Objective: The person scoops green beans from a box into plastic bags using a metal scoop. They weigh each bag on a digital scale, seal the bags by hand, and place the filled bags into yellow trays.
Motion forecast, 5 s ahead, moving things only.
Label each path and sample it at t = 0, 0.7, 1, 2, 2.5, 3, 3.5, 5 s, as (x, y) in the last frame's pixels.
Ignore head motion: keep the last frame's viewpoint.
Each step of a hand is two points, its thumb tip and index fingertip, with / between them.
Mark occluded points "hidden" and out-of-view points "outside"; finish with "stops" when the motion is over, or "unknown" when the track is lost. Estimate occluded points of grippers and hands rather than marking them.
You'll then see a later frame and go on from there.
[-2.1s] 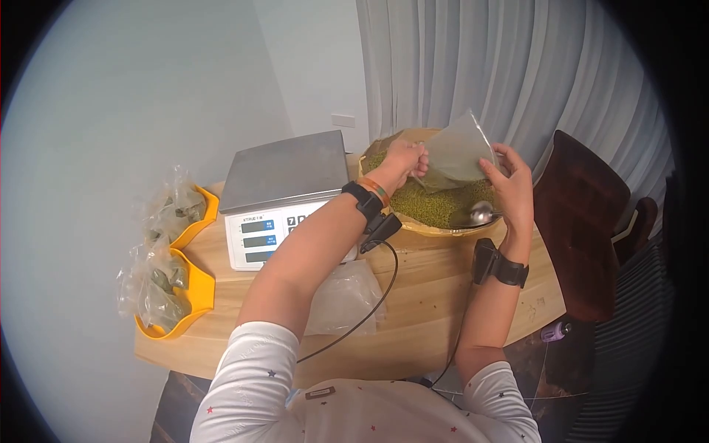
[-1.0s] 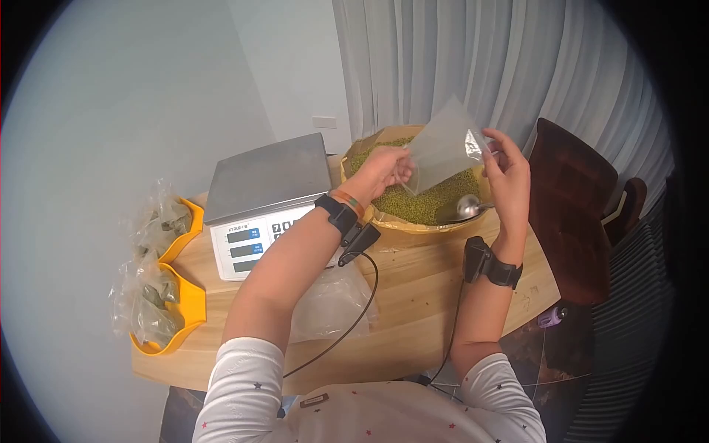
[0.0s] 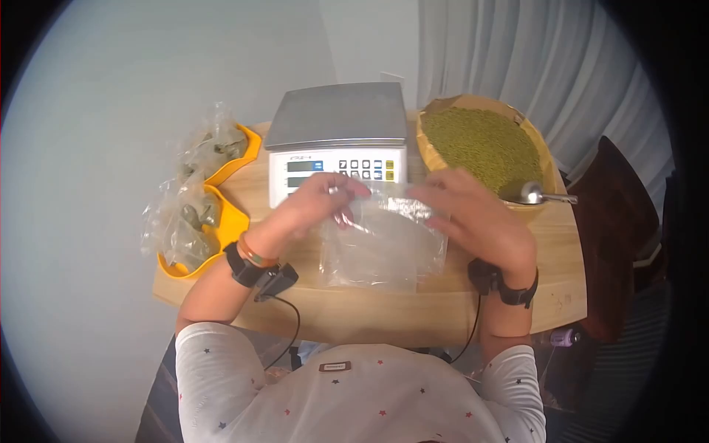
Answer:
clear plastic bean bag: (385, 227) (371, 254) stops
clear plastic bean bag: (183, 241) (183, 241) (193, 243) (321, 139) (488, 99) (521, 126) (517, 134) (511, 126)
left hand: (351, 195)/(366, 195) (219, 198)/(215, 196) (183, 233)/(172, 238) (293, 62)/(301, 85) (449, 28)/(455, 46) (485, 104)/(489, 115) (485, 131)/(484, 137) (477, 101)/(485, 93)
right hand: (434, 224)/(416, 192) (384, 283)/(357, 254) (396, 267)/(371, 232) (357, 228)/(355, 171) (503, 121)/(499, 111) (545, 135)/(555, 120) (550, 137)/(555, 125) (559, 139)/(562, 123)

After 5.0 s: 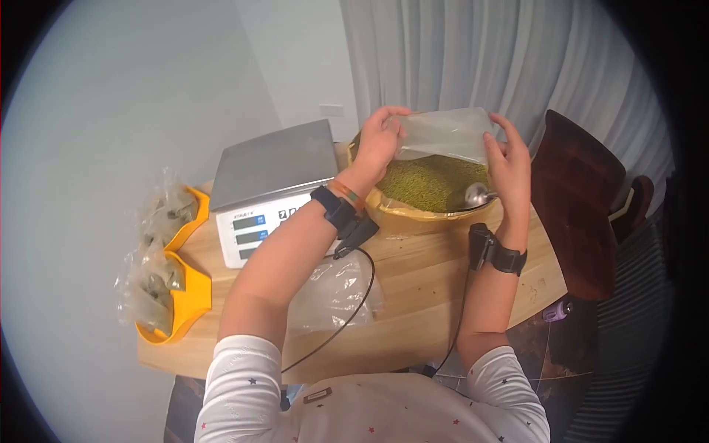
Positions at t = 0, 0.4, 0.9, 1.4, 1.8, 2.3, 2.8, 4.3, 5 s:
clear plastic bean bag: (443, 135) (393, 178) (322, 287) (329, 291) stops
clear plastic bean bag: hidden hidden hidden hidden (163, 273) (154, 256) (267, 184) (455, 145) (453, 145)
left hand: (398, 122)/(406, 111) (331, 164)/(346, 164) (281, 294)/(294, 287) (177, 239)/(173, 235) (158, 244)/(152, 248) (129, 221)/(134, 229) (215, 115)/(229, 135) (424, 145)/(432, 154) (414, 148)/(420, 156)
right hand: (488, 137)/(489, 118) (430, 188)/(413, 164) (335, 317)/(306, 293) (326, 333)/(299, 306) (328, 331)/(301, 301) (315, 316)/(295, 293) (301, 261)/(295, 207) (479, 142)/(480, 126) (503, 136)/(499, 116)

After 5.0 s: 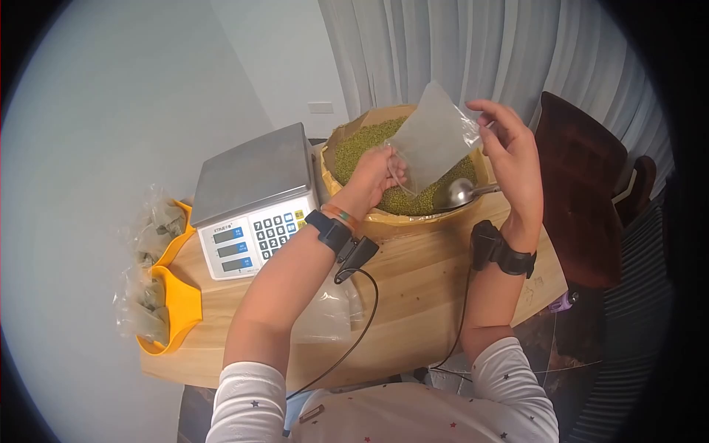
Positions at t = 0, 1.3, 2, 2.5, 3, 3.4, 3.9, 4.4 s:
clear plastic bean bag: (432, 138) (298, 300) (312, 296) stops
clear plastic bean bag: hidden (126, 335) (135, 327) (138, 313) (136, 269) (212, 219) (389, 112) (411, 121)
left hand: (389, 145)/(396, 154) (260, 304)/(269, 291) (119, 284)/(113, 283) (125, 289)/(124, 293) (113, 218)/(118, 232) (210, 88)/(224, 116) (341, 80)/(347, 93) (370, 115)/(378, 122)
right hand: (481, 126)/(475, 104) (298, 334)/(268, 299) (293, 334)/(257, 297) (323, 295)/(286, 259) (300, 287)/(285, 251) (268, 235)/(268, 184) (417, 133)/(424, 115) (443, 128)/(450, 104)

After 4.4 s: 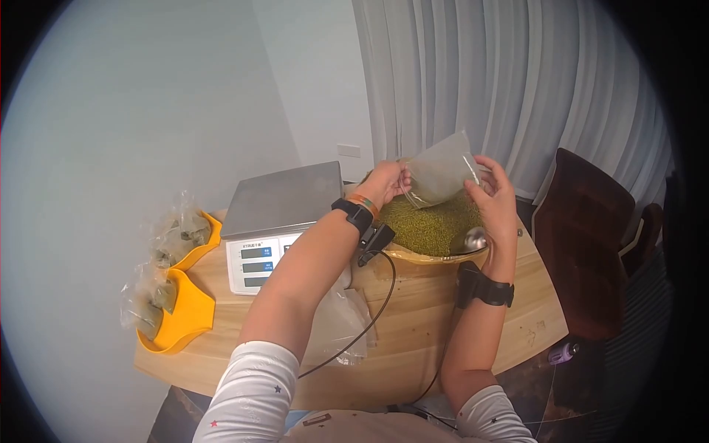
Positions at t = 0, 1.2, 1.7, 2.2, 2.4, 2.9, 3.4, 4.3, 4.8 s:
clear plastic bean bag: (441, 171) (449, 178) (373, 214) (313, 322) (315, 319) stops
clear plastic bean bag: (142, 310) (142, 310) (142, 310) (142, 310) (142, 310) (142, 310) (140, 316) (121, 302) (188, 239)
left hand: (402, 162)/(409, 169) (402, 174)/(410, 174) (313, 191)/(332, 191) (279, 307)/(289, 307) (265, 306)/(273, 303) (132, 269)/(122, 267) (128, 310)/(121, 312) (103, 270)/(100, 271) (163, 187)/(163, 188)
right hand: (467, 179)/(474, 158) (495, 195)/(492, 166) (435, 248)/(410, 214) (324, 341)/(297, 317) (322, 355)/(292, 334) (319, 358)/(289, 331) (325, 346)/(299, 313) (309, 348)/(286, 323) (264, 314)/(268, 278)

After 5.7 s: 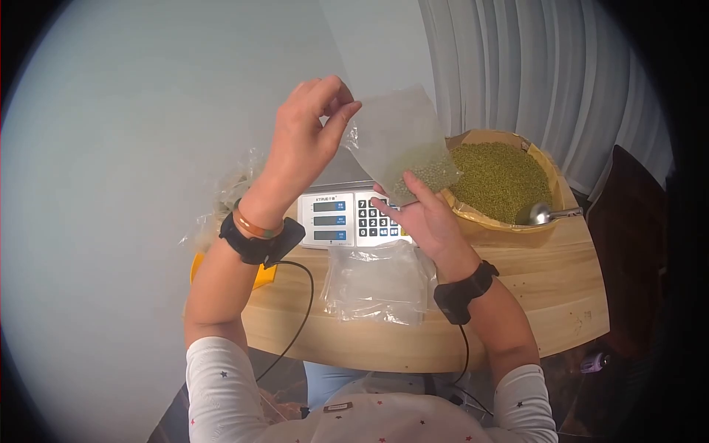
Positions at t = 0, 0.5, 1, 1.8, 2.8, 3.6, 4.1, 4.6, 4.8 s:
clear plastic bean bag: (403, 144) (426, 125) (500, 132) (525, 158) (518, 154) (529, 169) (503, 165) (381, 268) (380, 271)
left hand: (357, 106)/(344, 105) (363, 87)/(361, 88) (465, 142)/(447, 143) (497, 144)/(501, 152) (485, 156)/(491, 164) (494, 154)/(499, 155) (460, 138)/(473, 139) (347, 246)/(359, 240) (338, 259)/(345, 252)
right hand: (410, 173)/(396, 159) (462, 140)/(445, 131) (525, 128)/(515, 123) (537, 161)/(544, 145) (534, 159)/(543, 126) (562, 164)/(564, 135) (558, 161)/(557, 145) (406, 238)/(394, 210) (368, 303)/(351, 274)

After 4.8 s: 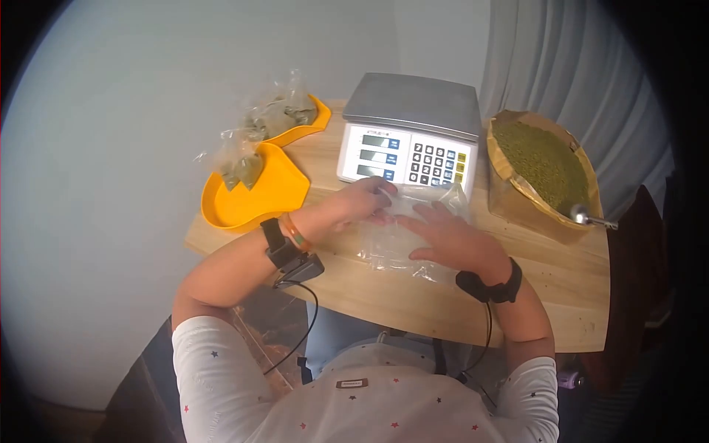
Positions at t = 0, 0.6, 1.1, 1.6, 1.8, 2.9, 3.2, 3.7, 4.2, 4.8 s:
clear plastic bean bag: (419, 224) (421, 241) stops
clear plastic bean bag: (246, 164) (245, 162) (244, 155) (267, 109) (366, 90) (582, 165) (578, 162) (583, 156) (586, 158) (577, 149)
left hand: (388, 200)/(394, 194) (250, 126)/(245, 118) (243, 121)/(240, 122) (266, 60)/(262, 72) (356, 18)/(352, 39) (548, 132)/(550, 144) (542, 141)/(545, 151) (543, 138)/(546, 150) (545, 139)/(547, 148) (548, 142)/(550, 150)
right hand: (413, 255)/(400, 219) (419, 254)/(406, 211) (418, 245)/(405, 203) (402, 221)/(398, 180) (405, 179)/(410, 151) (602, 165)/(601, 165) (598, 168)/(608, 150) (620, 164)/(620, 150) (624, 174)/(626, 158) (629, 174)/(628, 160)

